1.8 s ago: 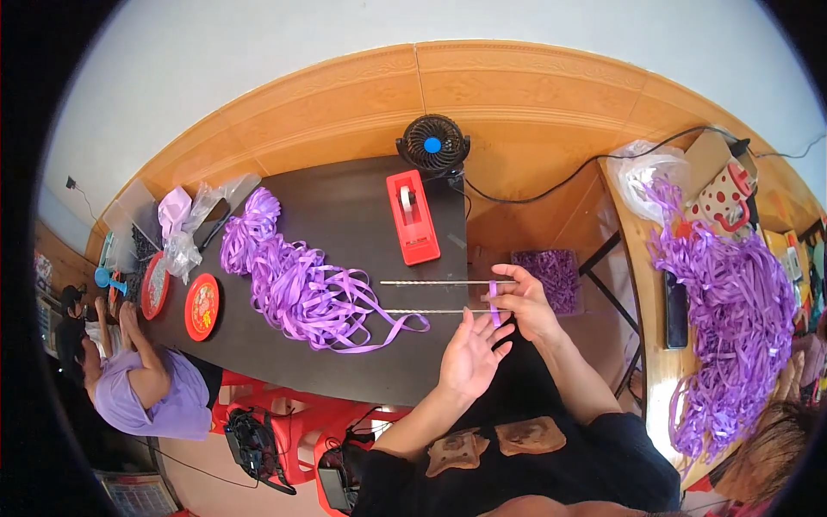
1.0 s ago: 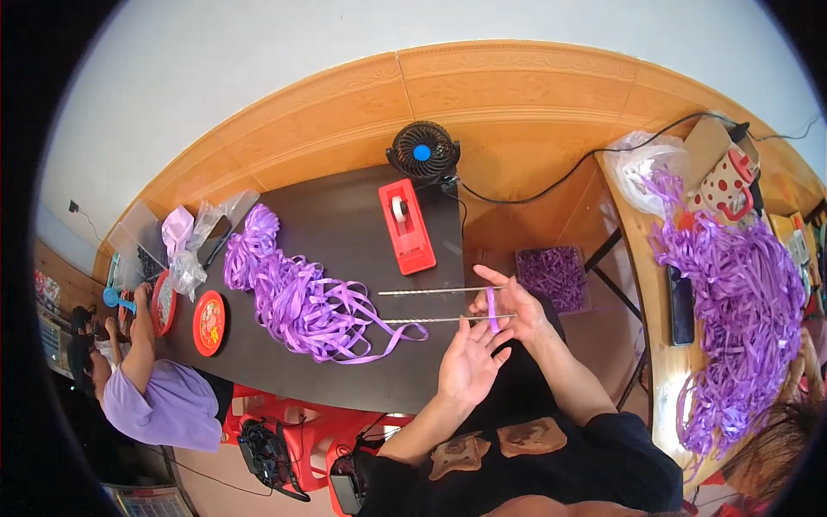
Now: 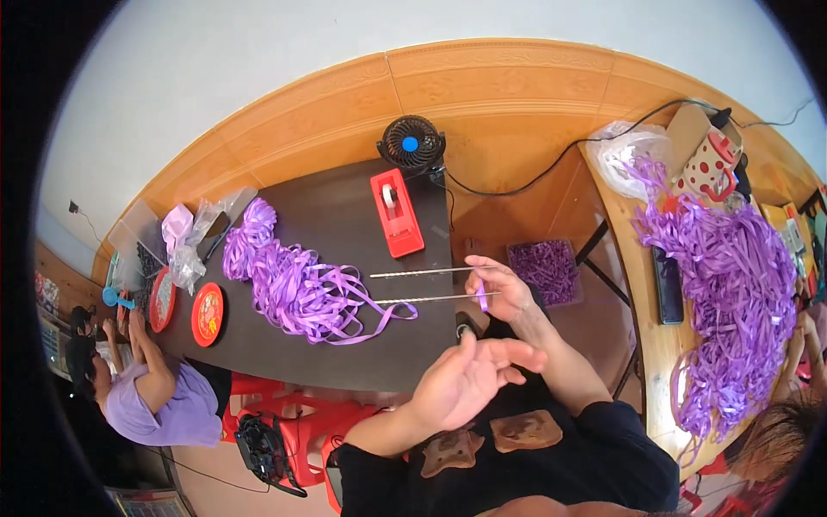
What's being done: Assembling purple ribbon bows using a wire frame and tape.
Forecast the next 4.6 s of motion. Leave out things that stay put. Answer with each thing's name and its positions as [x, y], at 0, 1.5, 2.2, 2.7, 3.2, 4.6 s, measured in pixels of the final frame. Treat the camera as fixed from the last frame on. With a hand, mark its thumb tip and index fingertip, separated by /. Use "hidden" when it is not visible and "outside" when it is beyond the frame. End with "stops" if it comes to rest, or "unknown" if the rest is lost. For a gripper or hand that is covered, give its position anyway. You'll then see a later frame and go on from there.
purple ribbon strip: hidden [430, 342] [453, 346] [507, 358] [509, 341] [527, 339]
left hand: [461, 334]/[533, 352] [476, 384]/[478, 374] [266, 289]/[271, 284] [362, 297]/[352, 282] [506, 345]/[511, 340] [522, 376]/[523, 375]
right hand: [485, 270]/[471, 261] [476, 374]/[466, 361] [573, 323]/[558, 323] [527, 337]/[521, 329] [530, 341]/[525, 331] [533, 310]/[524, 303]

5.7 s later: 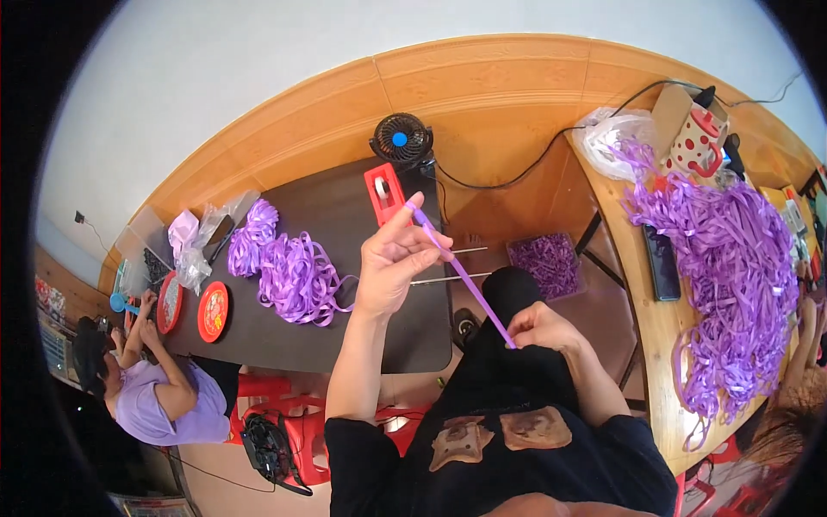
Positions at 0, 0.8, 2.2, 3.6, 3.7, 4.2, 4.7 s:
purple ribbon strip: [463, 275] [482, 292] [492, 264] [475, 313] [475, 317] [477, 323] [475, 325]
left hand: [434, 252]/[419, 196] [483, 285]/[488, 261] [494, 288]/[496, 282] [480, 350]/[487, 343] [479, 354]/[487, 347] [483, 352]/[490, 351] [477, 345]/[476, 345]
right hand: [513, 344]/[508, 341] [522, 294]/[522, 275] [500, 249]/[498, 245] [478, 337]/[478, 338] [481, 355]/[481, 355] [481, 404]/[485, 399] [481, 407]/[486, 402]

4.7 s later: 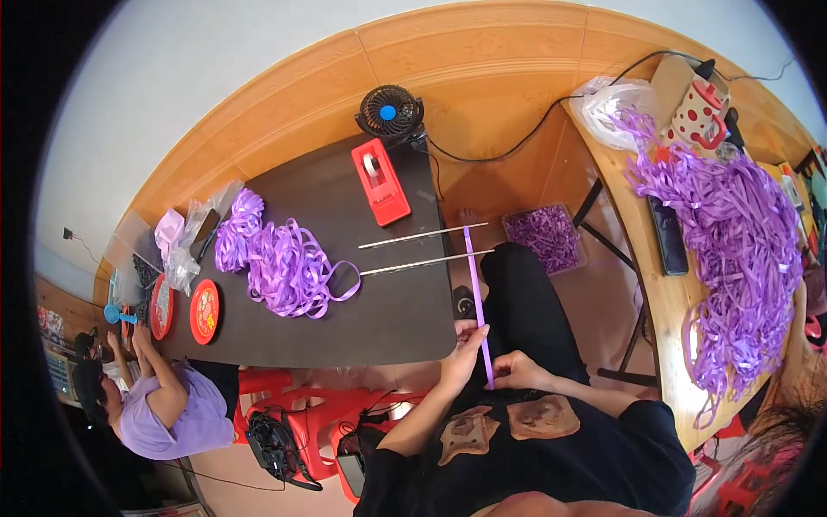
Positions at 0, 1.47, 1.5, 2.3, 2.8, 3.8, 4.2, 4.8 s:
purple ribbon strip: [478, 305] [479, 290] [479, 290] [463, 206] [468, 237] [467, 249] stops
left hand: [482, 327]/[480, 327] [481, 340]/[485, 338] [480, 341]/[485, 339] [481, 270]/[483, 261] [472, 247]/[456, 232] [473, 235]/[476, 230] [469, 240]/[473, 234] [472, 244]/[477, 241]
right hand: [489, 390]/[493, 385] [481, 313]/[480, 299] [482, 313]/[480, 299] [456, 185]/[453, 192] [463, 225]/[464, 231] [477, 258]/[478, 247] [486, 253]/[484, 236] [478, 240]/[468, 234]

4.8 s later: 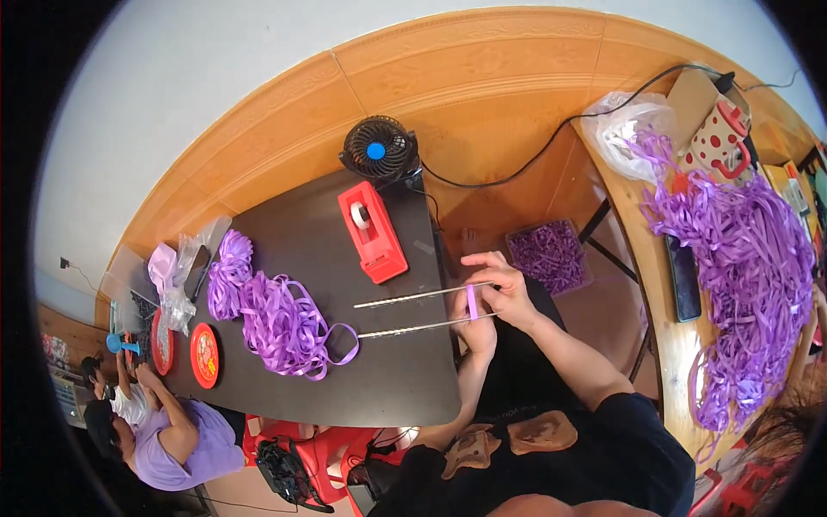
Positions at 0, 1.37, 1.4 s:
left hand: [476, 291]/[481, 287] [494, 358]/[501, 356] [493, 359]/[500, 357]
right hand: [482, 290]/[472, 285] [494, 341]/[485, 349] [493, 344]/[486, 351]

